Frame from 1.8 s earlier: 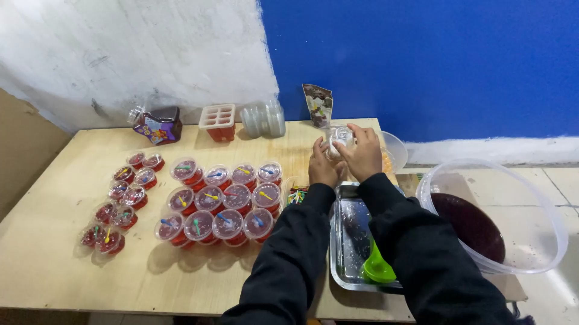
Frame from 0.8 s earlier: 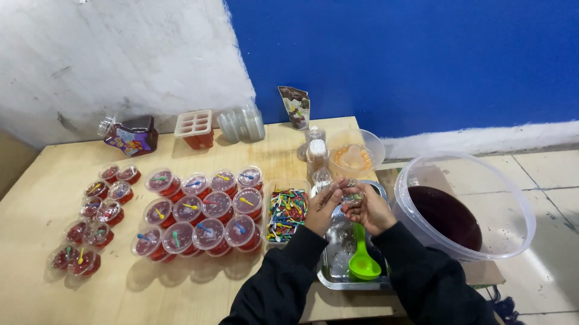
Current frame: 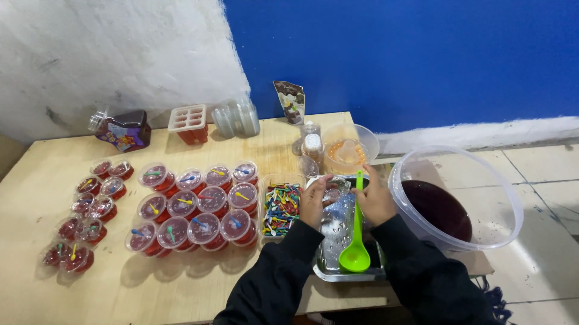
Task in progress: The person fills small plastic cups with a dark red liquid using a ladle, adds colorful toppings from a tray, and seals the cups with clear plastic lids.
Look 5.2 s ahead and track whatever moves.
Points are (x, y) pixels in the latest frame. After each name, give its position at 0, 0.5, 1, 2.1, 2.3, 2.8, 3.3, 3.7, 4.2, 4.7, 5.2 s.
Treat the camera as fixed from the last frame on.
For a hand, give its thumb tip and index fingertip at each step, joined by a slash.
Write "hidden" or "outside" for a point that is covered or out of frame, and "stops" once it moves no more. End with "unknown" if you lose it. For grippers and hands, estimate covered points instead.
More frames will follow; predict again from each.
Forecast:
green plastic ladle: (357, 230) (418, 191) (463, 173) (448, 214) (437, 210) (432, 182) (449, 212) (432, 199) (442, 187) (445, 217) (435, 181)
small clear plastic cup with hinged lid: (333, 190) (341, 175) (367, 185) (364, 190) stops
left hand: (320, 178)/(331, 175) (326, 165)/(338, 162) (385, 185)/(380, 174) (389, 192)/(381, 178) stops
right hand: (353, 188)/(364, 165) (448, 149)/(463, 130) (482, 151)/(486, 150) (428, 202)/(435, 206) (423, 195)/(425, 198) (434, 182)/(430, 177) (433, 200)/(436, 202) (430, 186)/(430, 186) (438, 184)/(436, 182) (430, 200)/(434, 204) (438, 176)/(436, 171)

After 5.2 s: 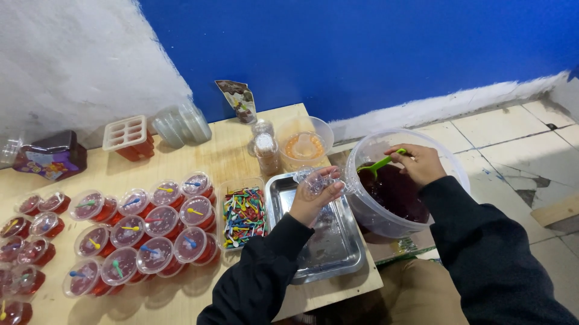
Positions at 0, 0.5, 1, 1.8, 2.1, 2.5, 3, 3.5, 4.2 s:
green plastic ladle: (379, 164) (402, 189) (376, 176) (398, 195) (381, 179) (393, 164) (393, 195) (401, 175) (416, 144)
small clear plastic cup with hinged lid: (318, 182) (318, 181) (319, 182) (319, 182) (319, 183) (319, 183) (319, 182) (327, 180) (330, 180)
left hand: (343, 183)/(335, 167) (344, 183)/(335, 167) (345, 184)/(336, 168) (345, 184)/(336, 167) (345, 184)/(336, 168) (345, 185)/(337, 168) (344, 182)/(336, 168) (338, 175)/(335, 165) (331, 173)/(333, 163)
right hand: (389, 156)/(386, 150) (393, 174)/(397, 178) (388, 158)/(386, 157) (388, 177)/(393, 182) (390, 156)/(388, 159) (396, 155)/(393, 153) (387, 169)/(390, 175) (429, 139)/(421, 148) (478, 101)/(463, 115)

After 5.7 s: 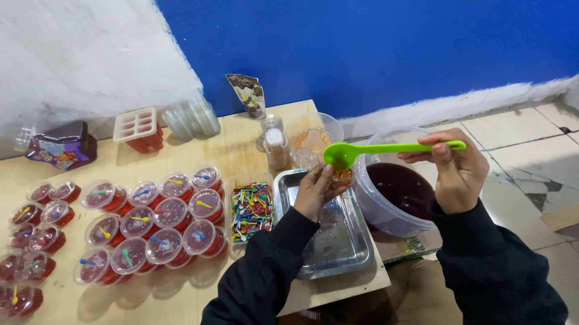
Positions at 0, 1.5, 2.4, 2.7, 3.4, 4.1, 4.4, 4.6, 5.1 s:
green plastic ladle: (380, 149) (415, 174) (418, 137) (386, 136) (361, 143) (367, 147) (322, 205) (309, 217) (299, 231)
small clear plastic cup with hinged lid: (339, 176) (346, 180) (340, 178) (330, 172) (322, 169) (307, 172) (291, 177) (290, 182) (294, 192)
left hand: (331, 168)/(336, 163) (341, 172)/(342, 164) (330, 166)/(338, 159) (316, 161)/(325, 157) (308, 159)/(319, 157) (291, 162)/(306, 158) (274, 166)/(288, 162) (274, 170)/(287, 165) (277, 173)/(296, 171)
right hand: (438, 143)/(423, 141) (437, 144)/(429, 150) (486, 100)/(465, 112) (444, 103)/(427, 114) (425, 131)/(409, 131) (438, 104)/(420, 113) (345, 140)/(345, 145) (316, 160)/(316, 164) (315, 168)/(319, 156)

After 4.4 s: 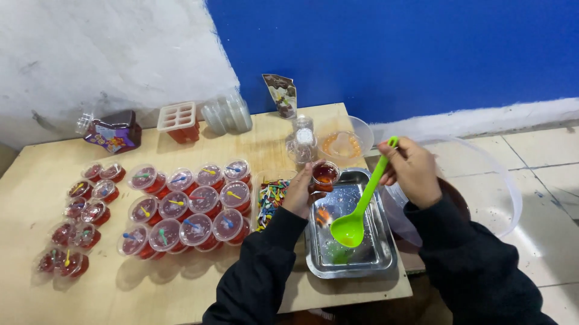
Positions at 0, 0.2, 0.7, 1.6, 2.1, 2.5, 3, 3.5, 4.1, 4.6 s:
green plastic ladle: (364, 201) (344, 213) (333, 226) stops
small clear plastic cup with hinged lid: (324, 176) (322, 181) (326, 190) stops
left hand: (308, 164)/(321, 162) (308, 168)/(320, 164) (311, 170)/(329, 170) (307, 168)/(330, 175) (329, 184)/(331, 174) (325, 178)/(327, 173) (324, 179)/(324, 173) (325, 181)/(323, 175) stops
right hand: (383, 144)/(382, 149) (350, 161)/(350, 165) (347, 170)/(351, 159) (332, 165)/(325, 177) (332, 179)/(333, 175) (335, 176)/(334, 173) (340, 174)/(334, 177) (333, 180)/(331, 175) (333, 180)/(331, 177) (332, 187)/(330, 177)

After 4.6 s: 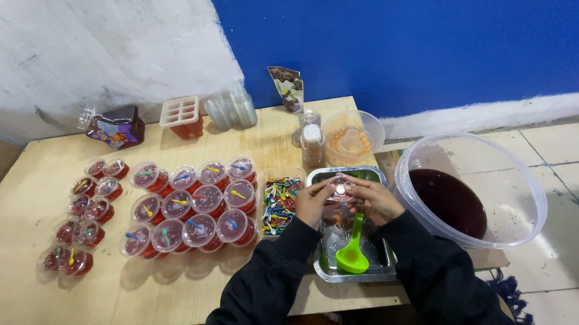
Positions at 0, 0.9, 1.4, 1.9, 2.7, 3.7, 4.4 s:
left hand: (335, 184)/(333, 176) (337, 187)/(334, 179) (333, 186)/(332, 179) (337, 186)/(336, 178) (337, 186)/(334, 178) (333, 186)/(331, 179) (348, 192)/(337, 174)
right hand: (344, 188)/(342, 176) (348, 173)/(342, 182) (340, 179)/(337, 178) (340, 172)/(336, 178) (343, 179)/(340, 179) (343, 192)/(342, 177) (345, 191)/(345, 174)

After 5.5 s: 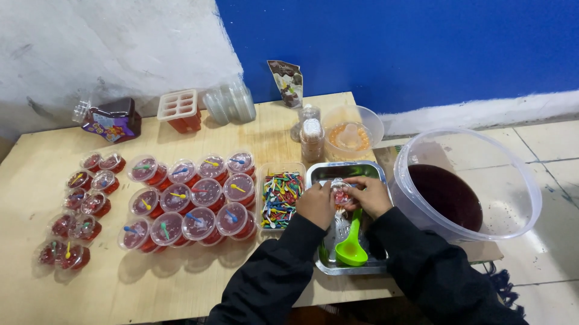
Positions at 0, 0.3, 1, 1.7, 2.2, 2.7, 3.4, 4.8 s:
tiny red plastic spoon: hidden hidden hidden hidden (319, 177) (340, 175) (340, 182) (340, 181)
left hand: (333, 194)/(331, 183) (332, 190)/(330, 181) (288, 200)/(287, 194) (290, 196)/(289, 192) (314, 177)/(314, 174) (334, 176)/(336, 172) (333, 180)/(333, 178) (326, 180)/(328, 175)
right hand: (343, 188)/(344, 179) (343, 185)/(346, 178) (305, 195)/(303, 191) (302, 191)/(307, 188) (322, 176)/(324, 174) (345, 176)/(347, 172) (346, 180)/(347, 177) (349, 176)/(350, 172)

